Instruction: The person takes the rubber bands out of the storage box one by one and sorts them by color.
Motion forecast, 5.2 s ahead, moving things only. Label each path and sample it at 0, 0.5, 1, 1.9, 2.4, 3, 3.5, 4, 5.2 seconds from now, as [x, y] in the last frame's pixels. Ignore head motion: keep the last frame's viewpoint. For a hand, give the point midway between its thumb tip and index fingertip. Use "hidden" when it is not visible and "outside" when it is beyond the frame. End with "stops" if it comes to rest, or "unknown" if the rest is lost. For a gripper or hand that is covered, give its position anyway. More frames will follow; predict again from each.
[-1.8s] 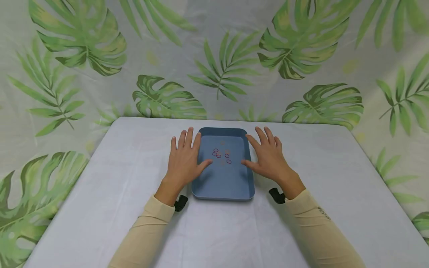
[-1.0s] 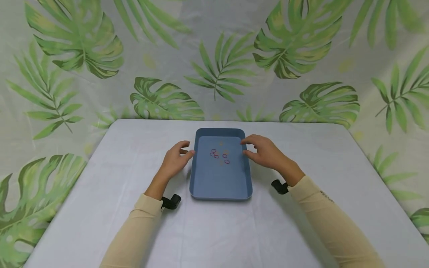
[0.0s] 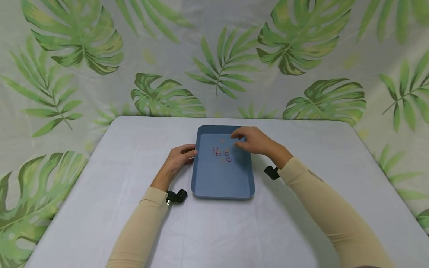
red rubber band: [216, 148] [216, 148] [216, 148] [216, 148] [215, 148] [214, 138] [227, 132] [249, 126] [262, 138]
right hand: [235, 141] [225, 139] [218, 141] [218, 147] [219, 147] [217, 136] [231, 131] [251, 125] [265, 136]

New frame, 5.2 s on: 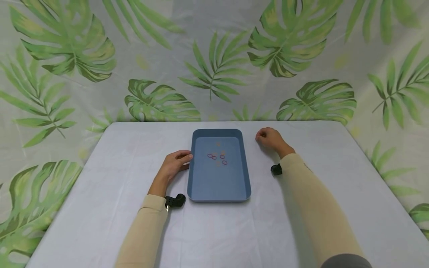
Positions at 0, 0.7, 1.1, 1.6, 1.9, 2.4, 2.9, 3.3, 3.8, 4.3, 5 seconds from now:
red rubber band: [225, 162] [225, 162] [225, 162] [225, 162] [225, 162] [225, 162] [224, 162] [224, 162] [225, 162] [227, 154] [236, 144]
right hand: [259, 138] [259, 140] [259, 140] [244, 132] [234, 136] [227, 155] [226, 161] [227, 161] [227, 161] [231, 154] [238, 144]

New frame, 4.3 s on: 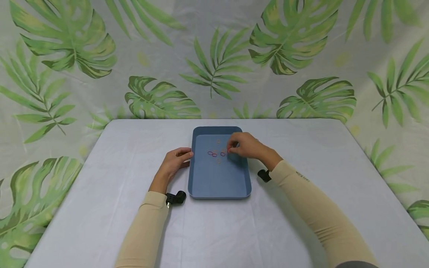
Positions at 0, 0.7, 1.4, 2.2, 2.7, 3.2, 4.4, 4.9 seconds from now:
red rubber band: [227, 152] [236, 142] [255, 138] [265, 138] [265, 138] [264, 139] stops
right hand: [231, 152] [239, 141] [258, 137] [267, 136] [267, 137] [266, 137] [265, 136] [251, 129]

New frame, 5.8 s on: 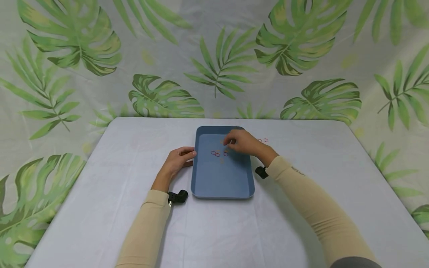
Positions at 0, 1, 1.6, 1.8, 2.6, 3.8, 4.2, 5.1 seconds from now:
red rubber band: [226, 154] [225, 154] [225, 154] [226, 153] [228, 146] [268, 137] [276, 138] [273, 140]
right hand: [229, 145] [228, 152] [227, 154] [228, 154] [232, 146] [271, 136] [279, 137] [275, 139]

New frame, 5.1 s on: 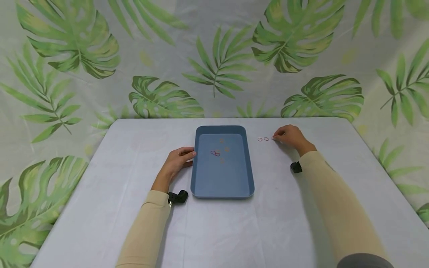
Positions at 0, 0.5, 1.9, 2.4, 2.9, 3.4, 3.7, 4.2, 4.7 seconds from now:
red rubber band: [213, 153] [213, 153] [213, 153] [213, 153] [213, 153] [213, 153] [213, 152] [213, 152] [215, 140]
right hand: [276, 138] [275, 138] [262, 128] [237, 131] [215, 140] [215, 147] [215, 151] [216, 151] [218, 142]

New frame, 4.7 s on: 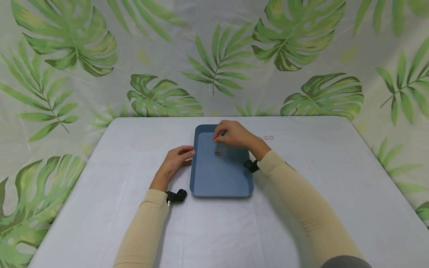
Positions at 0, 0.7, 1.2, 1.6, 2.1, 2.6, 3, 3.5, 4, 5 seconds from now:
red rubber band: [214, 139] [250, 136] [273, 136] [281, 138] [282, 136] [279, 137] [279, 137] [278, 138] [278, 138] hidden
right hand: [217, 141] [251, 137] [275, 136] [283, 137] [284, 135] [281, 136] [281, 136] [281, 136] [280, 136] [233, 130]

